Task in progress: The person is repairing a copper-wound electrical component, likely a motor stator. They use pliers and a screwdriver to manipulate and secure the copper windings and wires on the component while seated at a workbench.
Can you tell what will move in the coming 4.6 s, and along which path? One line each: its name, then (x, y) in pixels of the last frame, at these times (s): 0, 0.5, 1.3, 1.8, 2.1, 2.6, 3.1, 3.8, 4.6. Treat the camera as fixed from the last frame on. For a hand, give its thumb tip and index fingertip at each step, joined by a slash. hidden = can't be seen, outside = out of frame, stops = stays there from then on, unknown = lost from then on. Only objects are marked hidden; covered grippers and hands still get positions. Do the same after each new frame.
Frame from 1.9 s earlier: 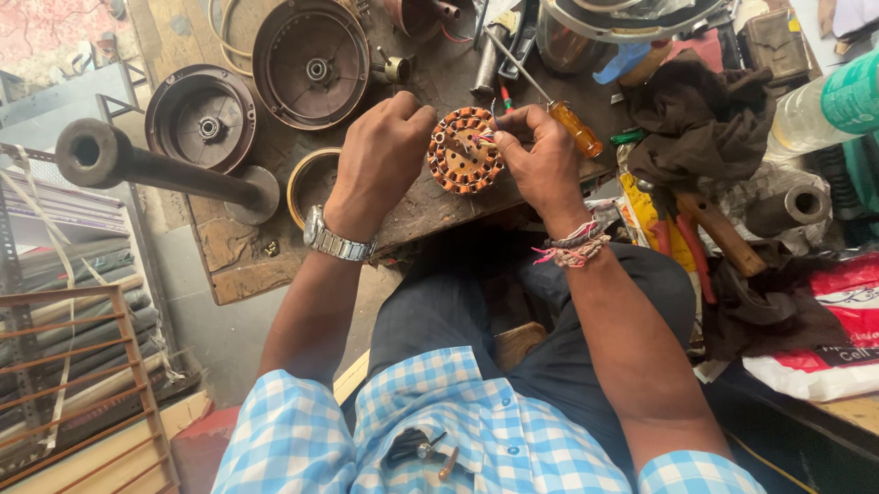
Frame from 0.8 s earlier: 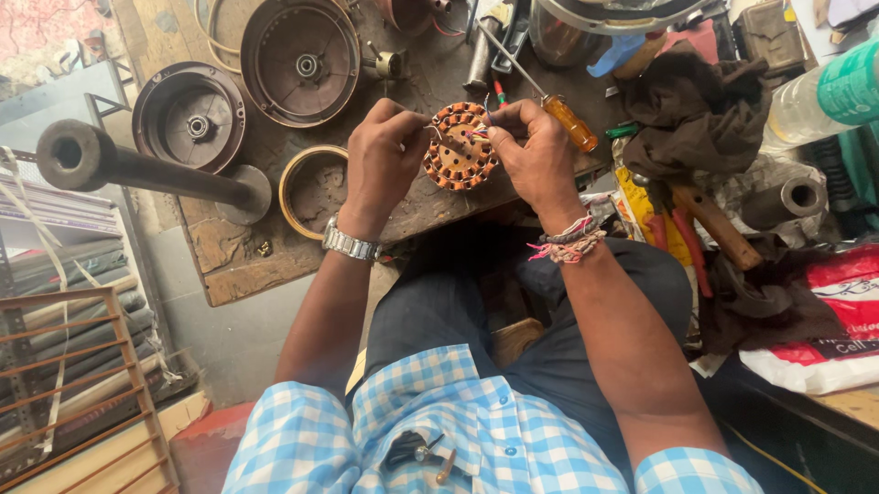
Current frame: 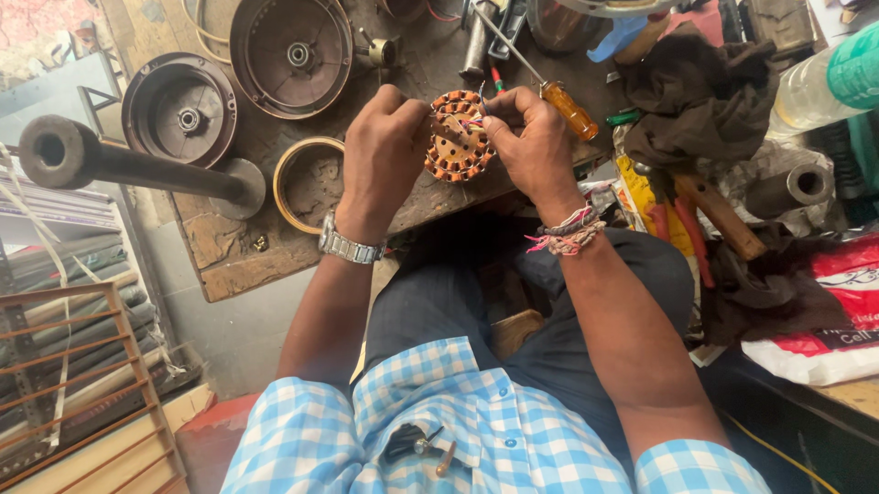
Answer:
green-handled screwdriver: (622, 118) (622, 118) (622, 118) (622, 118) (622, 118) (622, 118) (622, 118) (618, 101) (540, 98)
left hand: (430, 122)/(424, 120) (432, 130)/(426, 128) (426, 145)/(435, 121) (424, 116)/(421, 108) (420, 117)/(415, 115) (434, 112)/(433, 102) (430, 118)/(425, 107) (435, 115)/(432, 104) (415, 121)/(411, 116)
right hand: (486, 119)/(488, 111) (486, 120)/(488, 111) (487, 118)/(489, 112) (489, 118)/(491, 111) (487, 119)/(491, 111) (484, 123)/(489, 112) (516, 132)/(519, 106) (618, 112)/(620, 88) (539, 94)/(547, 66)

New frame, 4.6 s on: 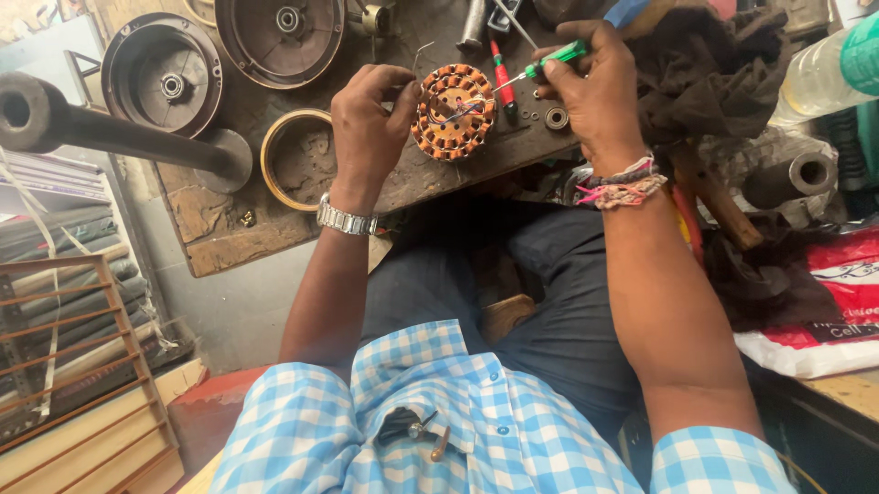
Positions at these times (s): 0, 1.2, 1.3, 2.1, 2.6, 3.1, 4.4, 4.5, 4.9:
green-handled screwdriver: (552, 59) (532, 53) (531, 54) (524, 56) (500, 61) (499, 58) (523, 39) (564, 23) (632, 60)
left hand: (415, 84)/(411, 78) (427, 78)/(413, 51) (425, 71)/(410, 47) (416, 91)/(409, 88) (414, 89)/(412, 86) (425, 96)/(424, 87) (429, 88)/(420, 74) (427, 86)/(419, 76) (429, 85)/(429, 78)
right hand: (548, 59)/(558, 27) (526, 55)/(534, 28) (526, 56)/(534, 29) (518, 56)/(521, 32) (494, 63)/(498, 38) (493, 58)/(499, 27) (516, 40)/(524, 15) (560, 22)/(575, 12) (640, 65)/(653, 59)

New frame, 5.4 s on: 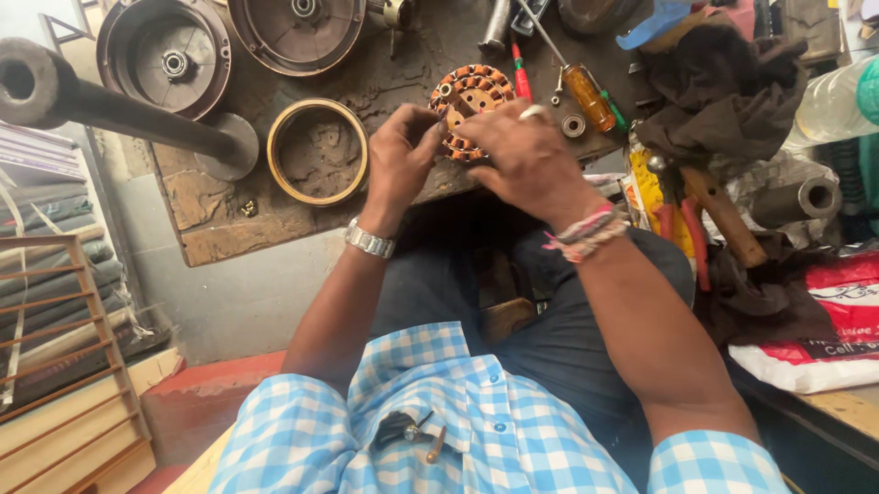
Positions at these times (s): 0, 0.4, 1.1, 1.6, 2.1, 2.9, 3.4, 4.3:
left hand: (439, 124)/(437, 117) (448, 112)/(434, 104) (445, 97)/(429, 69) (474, 138)/(477, 106) (468, 132)/(474, 119) (461, 137)/(461, 125) (451, 134)/(450, 125) (457, 126)/(455, 117)
right hand: (472, 167)/(462, 128) (508, 92)/(512, 80) (500, 79)/(501, 83) (506, 74)/(508, 78) (504, 79)/(505, 81) (487, 151)/(485, 135) (484, 129)/(474, 113) (474, 127)/(479, 131)

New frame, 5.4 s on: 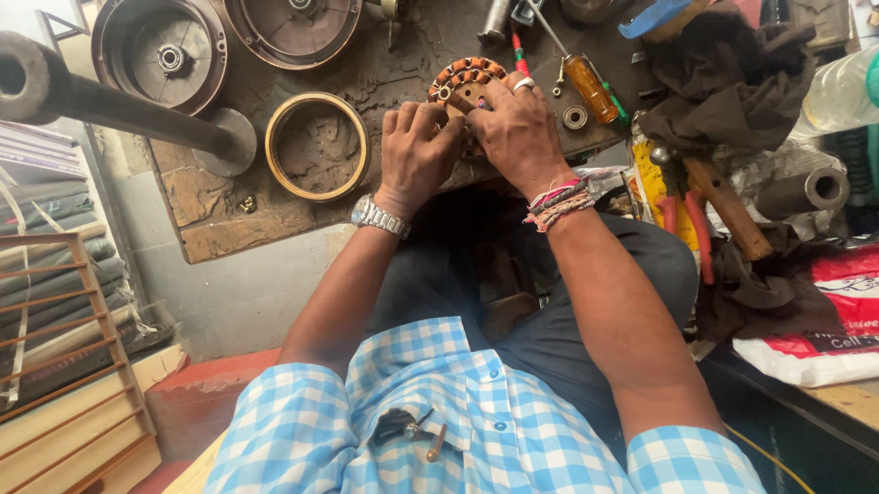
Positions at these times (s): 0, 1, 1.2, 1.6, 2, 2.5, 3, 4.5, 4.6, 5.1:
left hand: (456, 135)/(461, 118) (457, 119)/(455, 119) (455, 113)/(458, 118) (455, 120)/(454, 113) (461, 119)/(458, 107) (454, 125)/(449, 115) (474, 127)/(462, 125) (465, 121)/(459, 117) (465, 123)/(459, 117) (459, 109)/(444, 103)
right hand: (479, 122)/(476, 121) (479, 123)/(480, 128) (476, 123)/(477, 128) (473, 119)/(476, 120) (478, 117)/(479, 118) (482, 114)/(477, 112) (479, 115)/(476, 101) (484, 109)/(476, 98) (482, 107)/(478, 100) (476, 118)/(478, 114)

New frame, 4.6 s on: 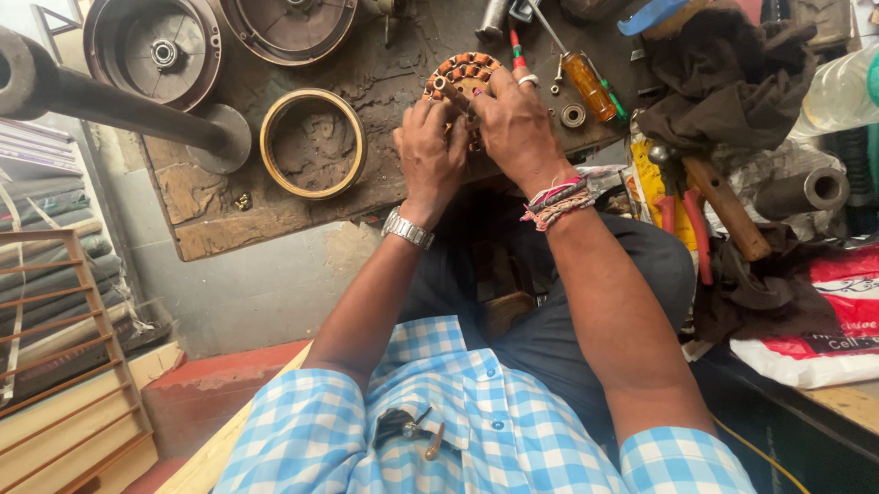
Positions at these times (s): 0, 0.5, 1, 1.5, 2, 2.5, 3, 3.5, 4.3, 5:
left hand: (463, 122)/(457, 115) (457, 108)/(442, 101) (451, 105)/(442, 103) (454, 127)/(459, 107) (459, 124)/(455, 112) (461, 121)/(457, 106) (458, 128)/(453, 108) (461, 123)/(456, 111) (456, 110)/(453, 111) (459, 127)/(457, 109)

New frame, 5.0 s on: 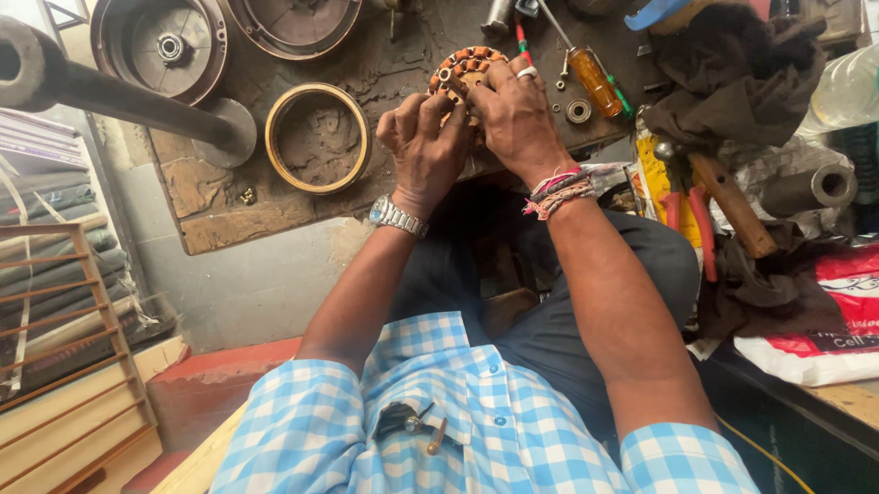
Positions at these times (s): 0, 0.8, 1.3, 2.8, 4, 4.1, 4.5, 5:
left hand: (464, 123)/(462, 105) (455, 125)/(466, 99) (462, 120)/(461, 110) (465, 85)/(465, 67) (478, 72)/(477, 56) (478, 70)/(477, 56) (459, 59)/(452, 53) (436, 60)/(435, 55)
right hand: (480, 102)/(467, 93) (481, 101)/(473, 97) (486, 100)/(473, 95) (496, 98)/(509, 92) (488, 96)/(498, 94) (486, 97)/(498, 97) (495, 94)/(497, 93) (492, 96)/(504, 95)

